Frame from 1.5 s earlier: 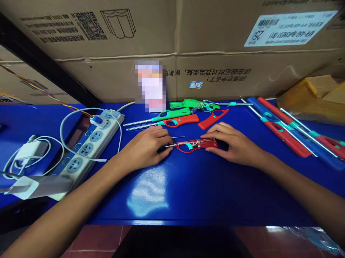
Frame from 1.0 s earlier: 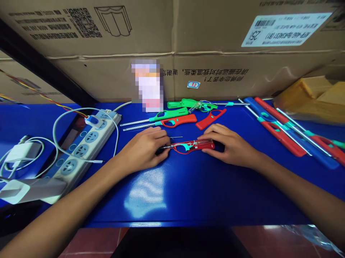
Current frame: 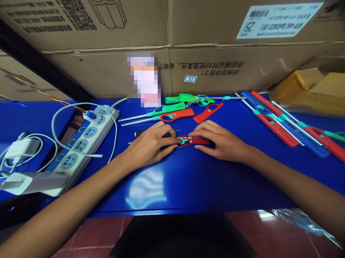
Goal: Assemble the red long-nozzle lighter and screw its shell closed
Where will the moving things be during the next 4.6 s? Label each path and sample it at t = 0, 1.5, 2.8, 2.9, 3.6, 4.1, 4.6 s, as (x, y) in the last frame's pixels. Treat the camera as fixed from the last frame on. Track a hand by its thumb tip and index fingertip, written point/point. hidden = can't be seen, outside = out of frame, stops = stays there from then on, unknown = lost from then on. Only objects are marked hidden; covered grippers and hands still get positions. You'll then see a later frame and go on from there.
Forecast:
right hand: (197, 148)/(189, 138) (201, 145)/(194, 139) (200, 141)/(198, 138) (200, 140)/(199, 138) (201, 141)/(198, 139) (203, 143)/(199, 142) (203, 143)/(197, 140)

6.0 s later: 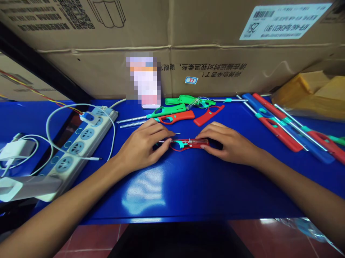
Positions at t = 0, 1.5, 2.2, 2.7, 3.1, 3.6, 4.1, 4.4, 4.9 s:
open red long-nozzle lighter: (181, 144) (185, 144) (185, 144) (184, 143) (184, 143) (183, 143) (182, 143) (184, 147) (195, 154)
left hand: (171, 141)/(177, 138) (172, 158)/(188, 151) (172, 158)/(188, 152) (173, 150)/(183, 147) (177, 153)/(182, 149) (183, 154)/(177, 151) (181, 152)/(176, 154) (185, 155)/(179, 158) (195, 160)/(192, 165)
right hand: (203, 147)/(196, 142) (202, 147)/(198, 141) (201, 147)/(197, 140) (200, 151)/(195, 135) (201, 149)/(205, 142) (201, 148)/(199, 140) (200, 150)/(196, 140) (205, 153)/(197, 143) (215, 161)/(208, 151)

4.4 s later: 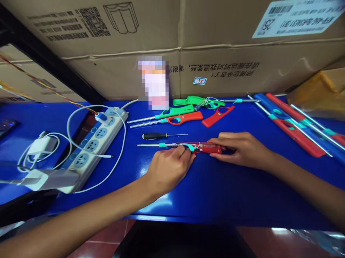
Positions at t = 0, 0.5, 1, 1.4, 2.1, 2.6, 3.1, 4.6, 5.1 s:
open red long-nozzle lighter: (192, 147) (203, 155) (205, 154) (207, 155) (207, 154) (210, 155) (229, 158) (229, 155) (233, 153)
left hand: (194, 155)/(187, 157) (204, 161)/(200, 166) (205, 161)/(203, 167) (207, 162)/(202, 167) (207, 162)/(207, 165) (211, 163)/(207, 165) (227, 168)/(225, 170) (230, 161)/(225, 161) (229, 161)/(226, 162)
right hand: (214, 154)/(206, 144) (225, 163)/(217, 152) (224, 162)/(217, 152) (227, 161)/(221, 151) (228, 162)/(221, 152) (231, 161)/(223, 152) (253, 164)/(246, 153) (252, 164)/(242, 152) (254, 166)/(242, 155)

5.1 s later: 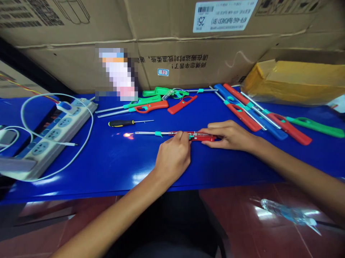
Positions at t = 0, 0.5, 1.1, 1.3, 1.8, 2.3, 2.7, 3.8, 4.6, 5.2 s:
left hand: (187, 142)/(186, 144) (188, 142)/(184, 143) (188, 142)/(187, 142) (188, 142)/(187, 142) (188, 143)/(186, 143) (188, 142)/(188, 143) (188, 144)/(184, 143) (190, 141)/(193, 138) (191, 142)/(197, 139) (193, 146)/(198, 138)

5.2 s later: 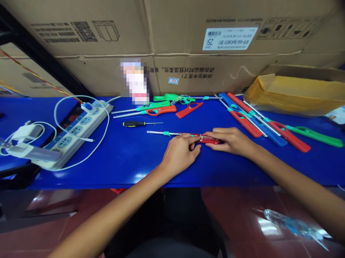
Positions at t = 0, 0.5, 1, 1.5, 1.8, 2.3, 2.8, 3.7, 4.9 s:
open red long-nozzle lighter: (198, 138) (196, 137) (194, 137) (191, 139) (191, 139) (191, 138) (184, 138) (170, 131) (172, 131)
left hand: (199, 146)/(204, 139) (202, 149)/(203, 136) (201, 155)/(203, 142) (188, 149)/(189, 141) (189, 148)/(189, 143) (188, 147)/(189, 142) (158, 139)/(161, 137) (161, 132)/(165, 128) (168, 129)/(171, 129)
right hand: (210, 145)/(203, 136) (209, 145)/(202, 137) (211, 144)/(203, 135) (207, 144)/(199, 131) (206, 144)/(198, 131) (206, 138)/(196, 129) (199, 139)/(193, 135) (184, 131)/(182, 131) (182, 130)/(179, 129)

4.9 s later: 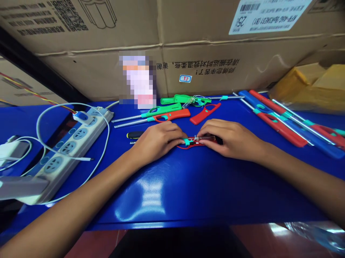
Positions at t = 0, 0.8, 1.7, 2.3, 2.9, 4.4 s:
left hand: (185, 141)/(187, 140) (183, 139)/(186, 139) (181, 141)/(186, 140) (183, 142)/(184, 141) (168, 143)/(171, 141) (173, 135)/(175, 137)
right hand: (202, 141)/(198, 140) (201, 140)/(197, 137) (201, 137)/(196, 132) (201, 142)/(198, 139) (202, 139)/(195, 136) (198, 146)/(196, 144)

